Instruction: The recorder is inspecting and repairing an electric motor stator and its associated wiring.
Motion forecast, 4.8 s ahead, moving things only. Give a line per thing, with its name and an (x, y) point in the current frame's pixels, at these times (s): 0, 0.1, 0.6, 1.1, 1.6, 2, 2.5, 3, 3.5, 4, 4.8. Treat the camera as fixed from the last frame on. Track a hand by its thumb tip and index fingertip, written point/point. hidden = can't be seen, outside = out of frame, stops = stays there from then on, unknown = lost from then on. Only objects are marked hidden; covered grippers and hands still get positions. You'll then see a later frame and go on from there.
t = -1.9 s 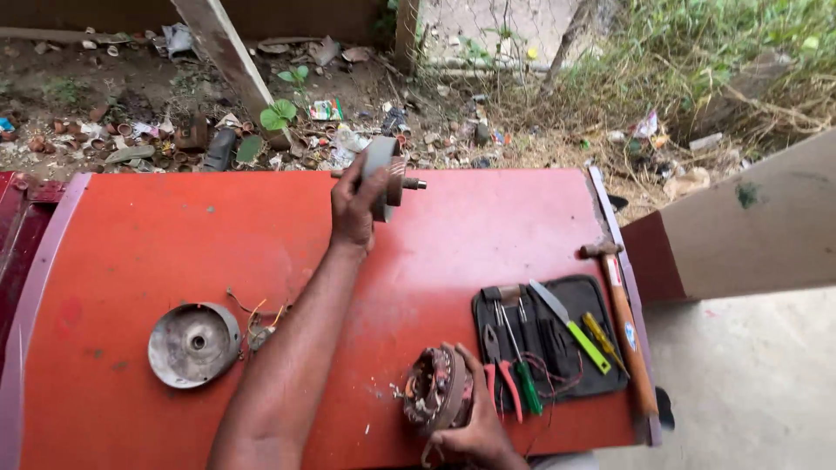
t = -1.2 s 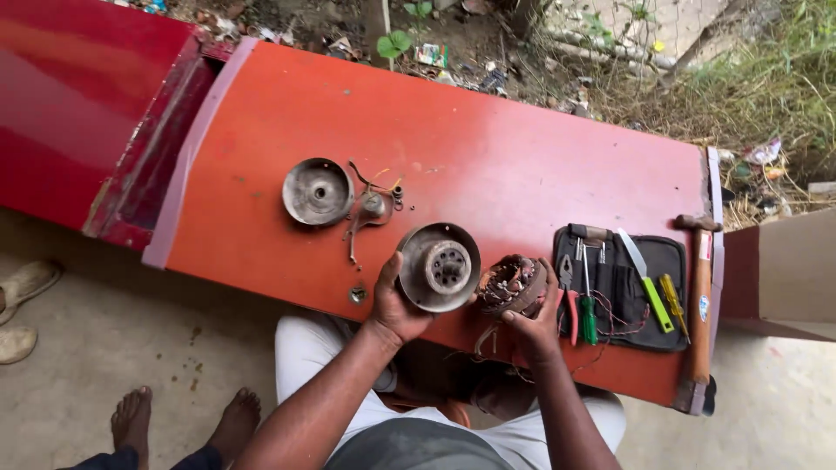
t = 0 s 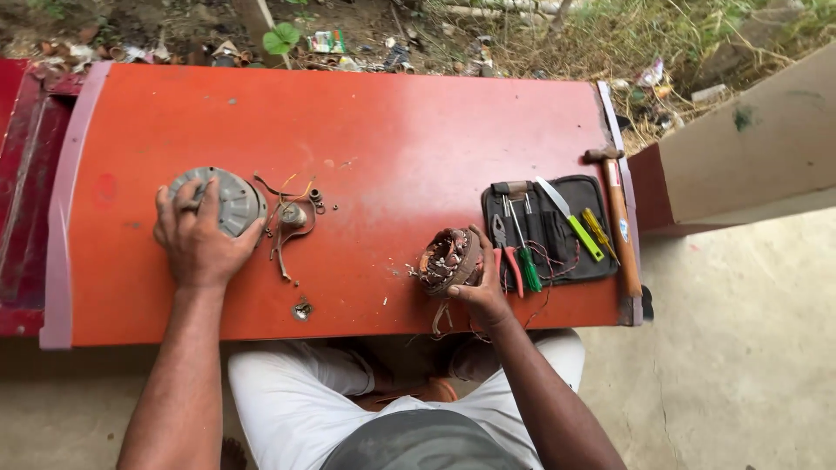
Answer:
grey motor end cover with rotor and shaft: (217, 206) (217, 204) (216, 216) (223, 213) (227, 221) (227, 224) (216, 233) (202, 228) (176, 210) (201, 203) (203, 200)
copper-wound stator ring with leads: (452, 261) (453, 259) (461, 269) (458, 271) (415, 265) (301, 258) (300, 255) (300, 253) (300, 256) stops
left hand: (262, 222)/(218, 179) (261, 222)/(217, 181) (269, 233)/(224, 189) (278, 240)/(239, 187) (275, 250)/(270, 208) (266, 253)/(275, 227) (242, 250)/(215, 237) (265, 236)/(172, 216) (142, 195)/(149, 180) (195, 180)/(178, 168) (179, 174)/(192, 178)
right hand: (452, 290)/(472, 226) (458, 290)/(475, 227) (466, 296)/(477, 236) (465, 296)/(478, 237) (425, 290)/(429, 229) (312, 273)/(307, 223) (313, 267)/(303, 227) (316, 262)/(304, 223) (313, 264)/(302, 225) (315, 265)/(308, 225) (317, 270)/(309, 230)

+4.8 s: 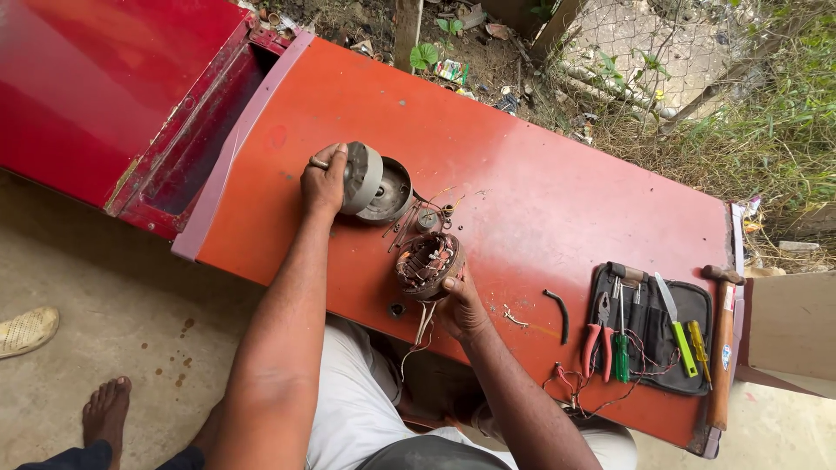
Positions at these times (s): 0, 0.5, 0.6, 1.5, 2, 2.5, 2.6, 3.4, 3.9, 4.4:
grey motor end cover with rotor and shaft: (358, 179) (355, 162) stops
copper-wound stator ring with leads: (430, 265) (433, 259) (441, 262) (498, 307) (468, 272) (458, 260) (453, 258) (463, 273) (468, 304) (471, 303)
short black wire sleeve: (563, 312) (563, 312) (563, 312) (563, 312) (569, 261) (585, 259) stops
white binding string scraps: (515, 319) (515, 319) (515, 319) (515, 319) (515, 319) (515, 319) (515, 319) (549, 237) (628, 166) (628, 166)
left hand: (340, 147)/(342, 152) (308, 165)/(293, 154) (286, 192)/(279, 182) (481, 310)/(488, 303) (455, 276)/(455, 265) (443, 264)/(446, 252) (436, 263)/(440, 249) (443, 273)/(446, 252) (449, 291)/(463, 269) (453, 291)/(470, 272)
right hand: (447, 281)/(437, 239) (455, 275)/(444, 233) (467, 279)/(451, 239) (540, 355)/(550, 285) (579, 274)/(582, 269) (497, 360)/(485, 333) (474, 370)/(459, 342) (571, 265)/(558, 247) (520, 256)/(497, 232) (519, 260)/(494, 240)

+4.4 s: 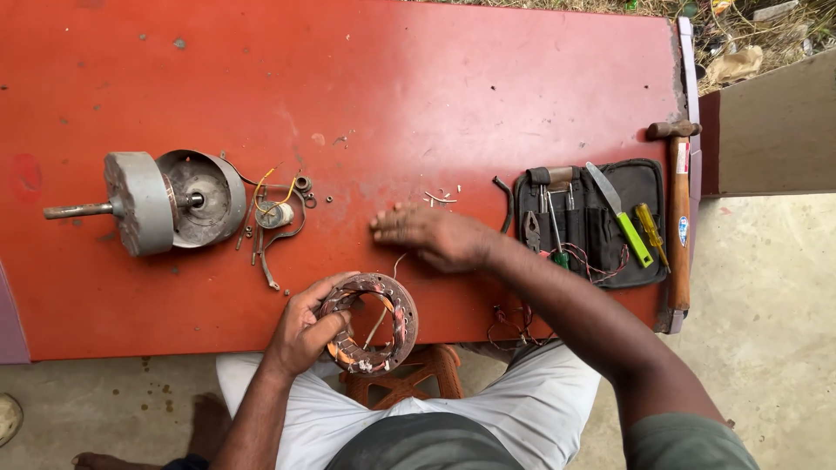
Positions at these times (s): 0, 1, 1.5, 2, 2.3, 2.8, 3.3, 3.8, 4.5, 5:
copper-wound stator ring with leads: (367, 322) (375, 316) (316, 347) (294, 366) (272, 359) (243, 355) (343, 304) (409, 273) (417, 278) (416, 277)
left hand: (340, 319)/(358, 283) (349, 314)/(357, 274) (285, 355)/(289, 308) (262, 378)/(267, 331) (237, 374)/(239, 332) (210, 371)/(210, 330) (320, 314)/(313, 281) (384, 272)/(374, 237) (385, 274)/(381, 248) (384, 276)/(379, 247)
right hand: (416, 245)/(376, 234) (458, 231)/(440, 211) (409, 354)/(375, 346) (417, 330)/(387, 323) (389, 250)/(362, 234) (374, 375)/(338, 380) (425, 377)/(399, 376) (438, 282)/(447, 254) (453, 268)/(453, 248) (457, 270)/(456, 249)

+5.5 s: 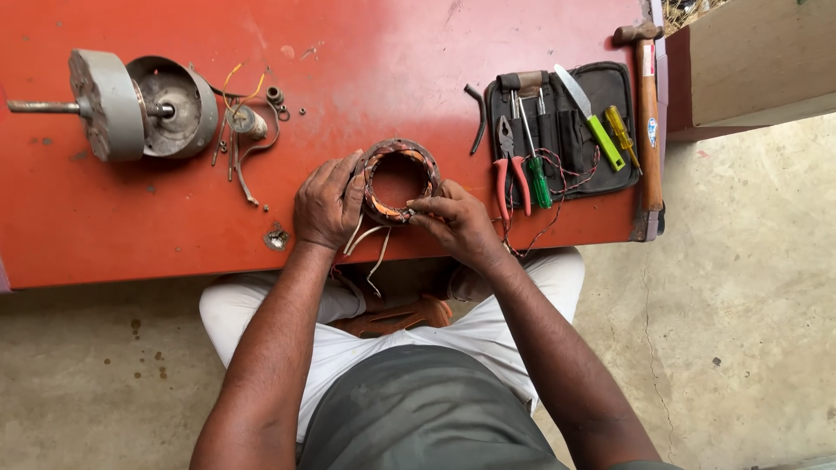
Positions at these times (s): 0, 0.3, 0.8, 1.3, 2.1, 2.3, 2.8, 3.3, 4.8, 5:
left hand: (362, 175)/(357, 152) (365, 174)/(359, 153) (367, 176)/(361, 156) (367, 182)/(361, 161) (365, 177)/(359, 156) (363, 176)/(358, 155) (341, 169)/(339, 144) (342, 170)/(342, 144) (388, 186)/(353, 160) (388, 186)/(354, 160)
right hand: (414, 223)/(411, 204) (413, 219)/(412, 211) (447, 201)/(441, 203) (524, 30)/(498, 25) (411, 227)/(406, 206) (410, 216)/(403, 207) (407, 238)/(411, 200) (409, 227)/(407, 197) (452, 170)/(447, 161) (422, 177)/(414, 143)

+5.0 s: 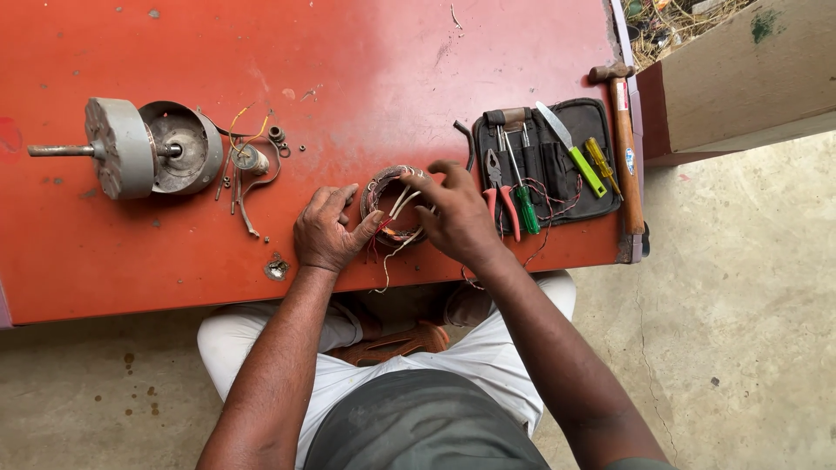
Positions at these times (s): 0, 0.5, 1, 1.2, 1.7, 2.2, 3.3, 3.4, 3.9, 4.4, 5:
left hand: (388, 215)/(355, 190) (386, 215)/(354, 192) (385, 217)/(354, 193) (386, 216)/(356, 194) (386, 217)/(356, 194) (386, 217)/(355, 195) (386, 217)/(357, 196) (385, 217)/(356, 195) (386, 218)/(357, 196) (382, 216)/(355, 195) (358, 201)/(354, 183)
right hand: (420, 206)/(412, 175) (441, 166)/(438, 170) (454, 199)/(466, 197) (419, 232)/(434, 238) (485, 189)/(489, 186) (455, 198)/(459, 175) (431, 175)/(441, 166) (439, 172)/(446, 162) (453, 159)/(466, 150) (457, 164)/(458, 158) (430, 226)/(428, 219)

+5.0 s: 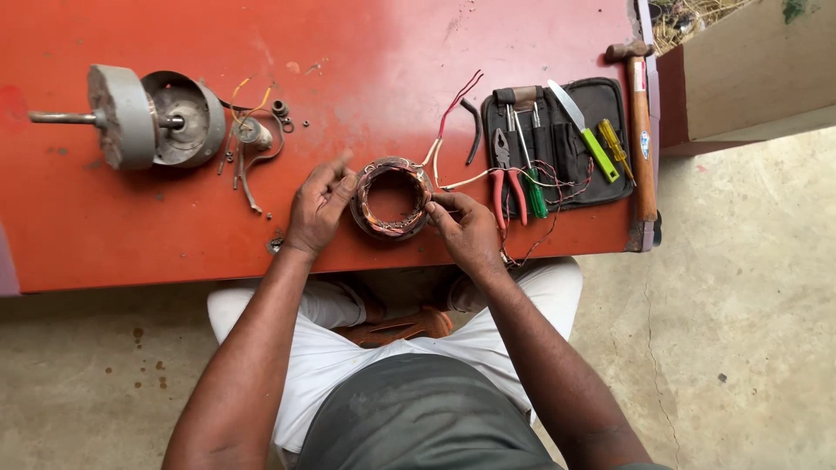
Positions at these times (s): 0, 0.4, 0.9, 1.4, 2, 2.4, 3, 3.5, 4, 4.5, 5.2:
left hand: (356, 177)/(354, 159) (370, 180)/(364, 166) (388, 169)/(388, 156) (402, 165)/(401, 161) (360, 170)/(352, 146) (363, 176)/(362, 154) (384, 163)/(387, 152) (381, 162)/(383, 152) (373, 227)/(374, 206) (351, 218)/(351, 207) (357, 216)/(356, 214)
right hand: (431, 204)/(430, 198) (426, 204)/(428, 193) (423, 206)/(426, 195) (423, 206)/(426, 195) (430, 182)/(431, 172) (411, 173)/(417, 167) (442, 150)/(445, 161) (442, 63)/(432, 60) (417, 228)/(415, 210) (411, 228)/(409, 210) (410, 225)/(408, 211)

